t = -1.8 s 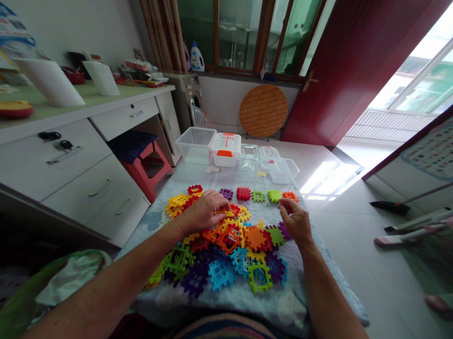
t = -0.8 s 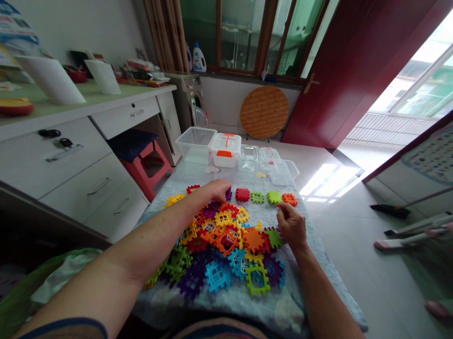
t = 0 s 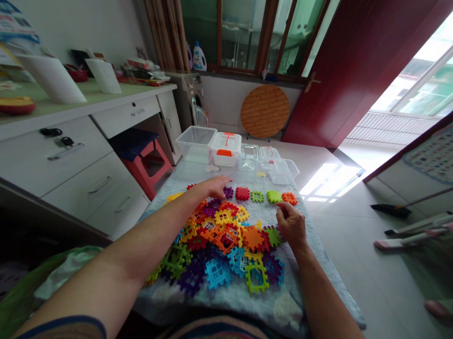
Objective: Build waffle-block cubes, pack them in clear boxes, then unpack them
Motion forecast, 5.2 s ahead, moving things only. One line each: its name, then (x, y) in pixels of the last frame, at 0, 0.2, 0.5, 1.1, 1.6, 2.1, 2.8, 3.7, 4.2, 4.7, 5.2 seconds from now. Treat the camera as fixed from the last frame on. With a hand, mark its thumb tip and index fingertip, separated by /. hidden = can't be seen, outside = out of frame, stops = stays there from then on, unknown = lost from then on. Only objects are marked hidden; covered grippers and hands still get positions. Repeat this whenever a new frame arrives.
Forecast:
purple waffle tile: (210, 211) (210, 211) (210, 211) (210, 211) (210, 211) (206, 220) (212, 214) (211, 212) (214, 210) (216, 207) (218, 209)
left hand: (221, 196)/(231, 183) (215, 193)/(222, 187) (210, 203)/(217, 200) (207, 202)/(212, 201) (205, 208)/(210, 209) (204, 225)/(205, 219) (206, 225)/(209, 223) (208, 206)/(211, 208) (215, 203)/(221, 206) (209, 217)/(219, 211) (211, 221)/(218, 213)

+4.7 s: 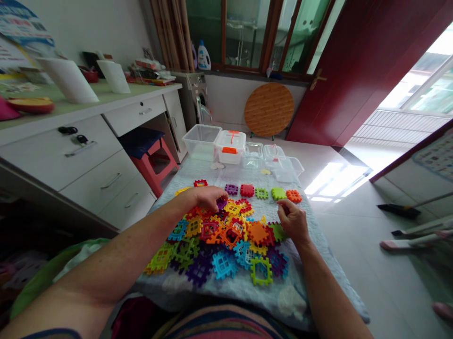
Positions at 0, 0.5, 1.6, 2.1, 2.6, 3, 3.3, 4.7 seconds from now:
purple waffle tile: (222, 202) (224, 204) (234, 187) stops
left hand: (215, 211)/(225, 206) (217, 216)/(224, 209) (231, 195)/(234, 186) (231, 196)/(234, 187) (231, 194)/(234, 179) (207, 184)/(207, 185) (206, 188)/(206, 189) (221, 196)/(224, 195)
right hand: (280, 208)/(276, 206) (281, 207)/(277, 205) (248, 222)/(243, 217) (252, 222)/(246, 213) (255, 219)/(249, 212) (256, 217)/(251, 211) (256, 217)/(252, 212) (250, 216)/(242, 210)

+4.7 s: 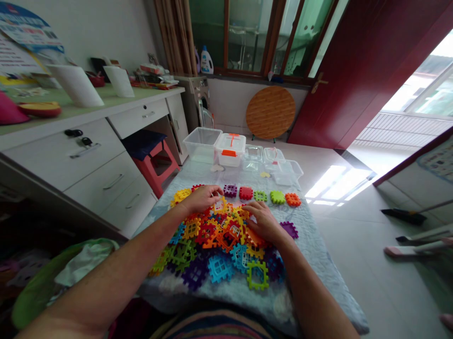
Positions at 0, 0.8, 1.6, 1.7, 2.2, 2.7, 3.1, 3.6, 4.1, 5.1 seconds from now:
yellow waffle tile: (241, 213) (241, 213) (253, 212) (253, 212) (254, 211) (255, 211) (254, 204) (219, 186) (218, 189) (214, 189)
left hand: (219, 199)/(223, 197) (227, 210)/(233, 196) (246, 213)/(256, 209) (245, 213)/(254, 210) (247, 217)/(251, 210) (245, 214)/(250, 212) (244, 209)/(252, 202) (214, 194)/(219, 184) (213, 196)/(218, 188) (198, 195)/(202, 190)
right hand: (247, 219)/(239, 212) (256, 207)/(251, 205) (269, 203)/(264, 203) (269, 204)/(264, 203) (270, 204)/(265, 203) (270, 205)/(265, 204) (272, 206)/(267, 205) stops

